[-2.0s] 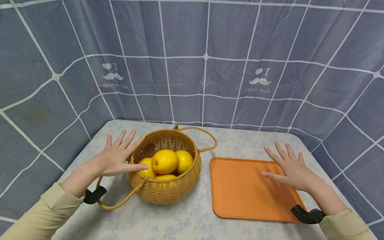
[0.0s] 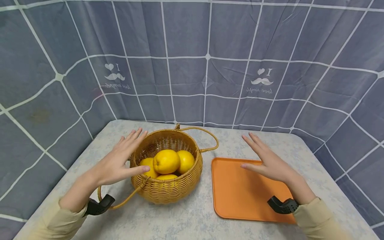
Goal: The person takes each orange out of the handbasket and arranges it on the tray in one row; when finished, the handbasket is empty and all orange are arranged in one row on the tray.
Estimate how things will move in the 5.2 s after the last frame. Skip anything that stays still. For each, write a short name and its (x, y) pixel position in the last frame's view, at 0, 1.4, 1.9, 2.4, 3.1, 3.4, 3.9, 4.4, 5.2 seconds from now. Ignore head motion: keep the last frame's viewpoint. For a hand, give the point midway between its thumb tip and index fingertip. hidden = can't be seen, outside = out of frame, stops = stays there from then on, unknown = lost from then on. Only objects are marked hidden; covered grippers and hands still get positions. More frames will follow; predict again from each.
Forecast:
yellow orange: (166, 161) (166, 161) (165, 162) (165, 162) (174, 143) (193, 140) (223, 150) (231, 166) (226, 177)
left hand: (144, 148) (135, 149) stops
right hand: (241, 151) (161, 146) (158, 157) (159, 161) (174, 138) (195, 132) (229, 142) (235, 158) (227, 168)

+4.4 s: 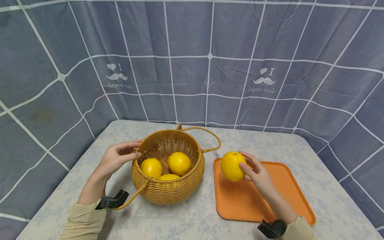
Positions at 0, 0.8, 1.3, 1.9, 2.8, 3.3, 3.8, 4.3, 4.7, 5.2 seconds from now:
yellow orange: (234, 166) (230, 177) (227, 179) (226, 177) (226, 178) (224, 179) (224, 179) (224, 179) (224, 179) hidden
right hand: (238, 158) (230, 168) (227, 171) (226, 175) (225, 176) (231, 165) (222, 143) (194, 125) (169, 117) (153, 124)

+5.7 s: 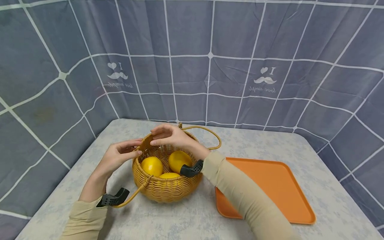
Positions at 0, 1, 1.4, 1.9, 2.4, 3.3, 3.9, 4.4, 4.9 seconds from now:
yellow orange: (152, 167) (152, 167) (152, 167) (154, 167) (155, 168) (156, 168) (155, 163) (168, 147) (190, 133)
right hand: (150, 137) (148, 155) (148, 159) (152, 163) (153, 164) (153, 167) (154, 161) (169, 144) (193, 130)

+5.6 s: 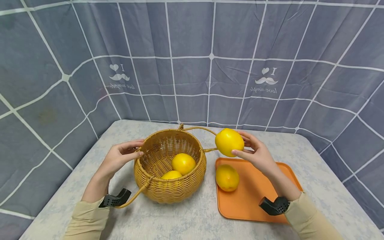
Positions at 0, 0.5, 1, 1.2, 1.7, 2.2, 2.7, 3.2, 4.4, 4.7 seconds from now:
yellow orange: (229, 143) (249, 156) (257, 170) (257, 174) (256, 178) (254, 178) (252, 176) (250, 176) (251, 182) (251, 182)
right hand: (233, 141) (254, 155) (261, 169) (261, 173) (259, 176) (257, 174) (254, 177) (255, 176) (254, 181) (254, 181)

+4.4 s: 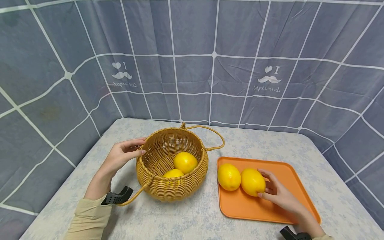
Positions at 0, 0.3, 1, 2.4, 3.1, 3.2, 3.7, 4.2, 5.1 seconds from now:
right hand: (256, 181) (256, 180) (256, 180) (254, 179) (238, 145) (229, 142) (192, 135) (171, 141) (166, 154)

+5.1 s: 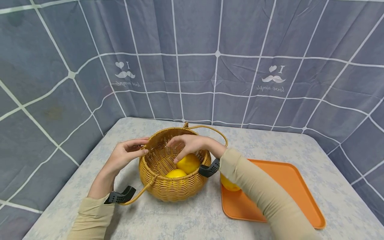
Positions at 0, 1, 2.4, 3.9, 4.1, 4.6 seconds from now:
yellow orange: (188, 163) (188, 165) (182, 148) (267, 157) (272, 162) (284, 172)
right hand: (168, 154) (176, 163) (179, 140) (271, 149) (275, 154) (288, 164)

